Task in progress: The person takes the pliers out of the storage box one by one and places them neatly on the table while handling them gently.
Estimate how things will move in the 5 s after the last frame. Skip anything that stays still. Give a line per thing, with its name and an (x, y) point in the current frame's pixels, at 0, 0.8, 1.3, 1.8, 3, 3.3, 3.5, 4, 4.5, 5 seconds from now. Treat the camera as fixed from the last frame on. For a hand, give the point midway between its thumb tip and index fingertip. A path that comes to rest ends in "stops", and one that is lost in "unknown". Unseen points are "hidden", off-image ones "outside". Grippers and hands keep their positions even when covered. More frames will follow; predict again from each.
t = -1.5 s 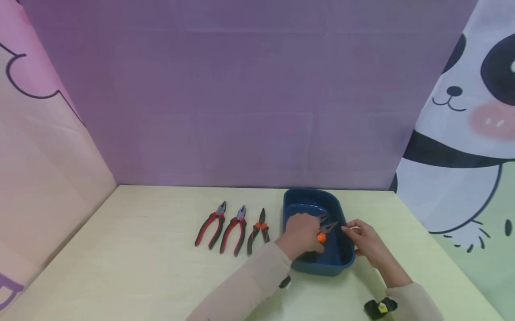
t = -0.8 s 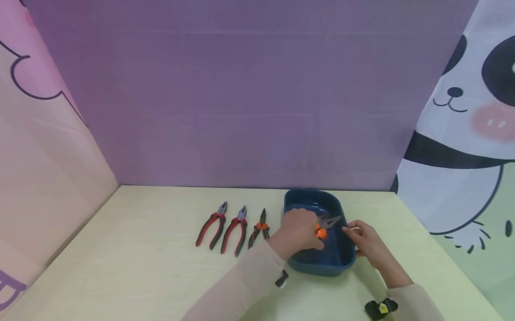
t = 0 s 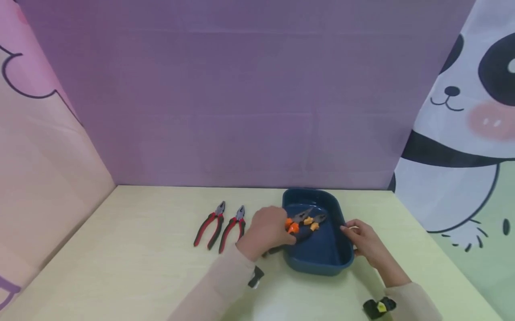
orange and black needle-nose pliers: (291, 226) (265, 223) (249, 220) (234, 219) (210, 212) (203, 210) (200, 210) (195, 211) (191, 214) (191, 216)
left hand: (288, 238) (263, 233) (247, 230) (233, 227) (209, 218) (204, 217) (201, 217) (194, 218) (191, 222) (190, 224)

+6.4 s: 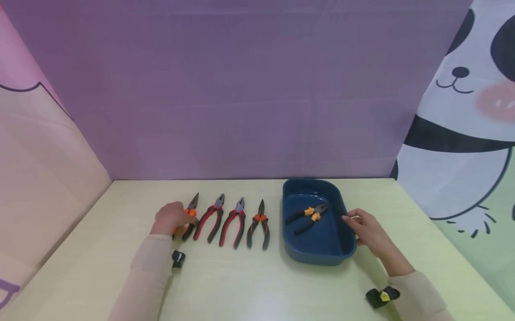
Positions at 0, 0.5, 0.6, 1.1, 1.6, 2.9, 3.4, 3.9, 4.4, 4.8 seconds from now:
left hand: (191, 221) (190, 218) (190, 216) (196, 206) (216, 202) (269, 208) (291, 210) (303, 210) (311, 212) (314, 216)

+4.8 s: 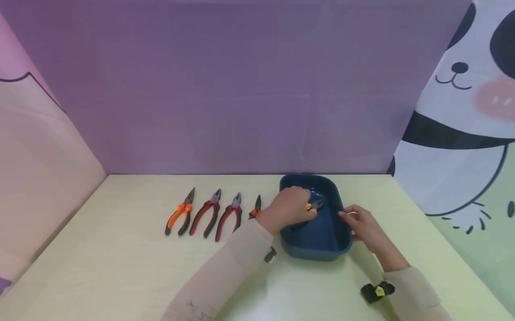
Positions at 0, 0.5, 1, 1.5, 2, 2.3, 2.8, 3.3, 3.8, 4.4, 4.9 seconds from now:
yellow and black combination pliers: (309, 210) (309, 210) (309, 211) (309, 211) (310, 210) (310, 211) (310, 210) (310, 214) (314, 210) (310, 204) (295, 197)
left hand: (311, 212) (307, 218) (307, 223) (307, 225) (307, 224) (306, 223) (306, 222) (308, 227) (312, 224) (306, 218) (292, 212)

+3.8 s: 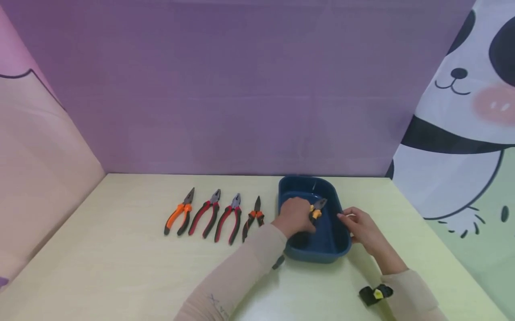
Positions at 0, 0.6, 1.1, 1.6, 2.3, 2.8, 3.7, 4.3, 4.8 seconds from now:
yellow and black combination pliers: (313, 212) (309, 206) (295, 199) (272, 199) (237, 201) (220, 202) (187, 204) (167, 203) (162, 205)
left hand: (310, 226) (305, 220) (291, 214) (270, 213) (235, 214) (218, 216) (185, 218) (167, 218) (161, 219)

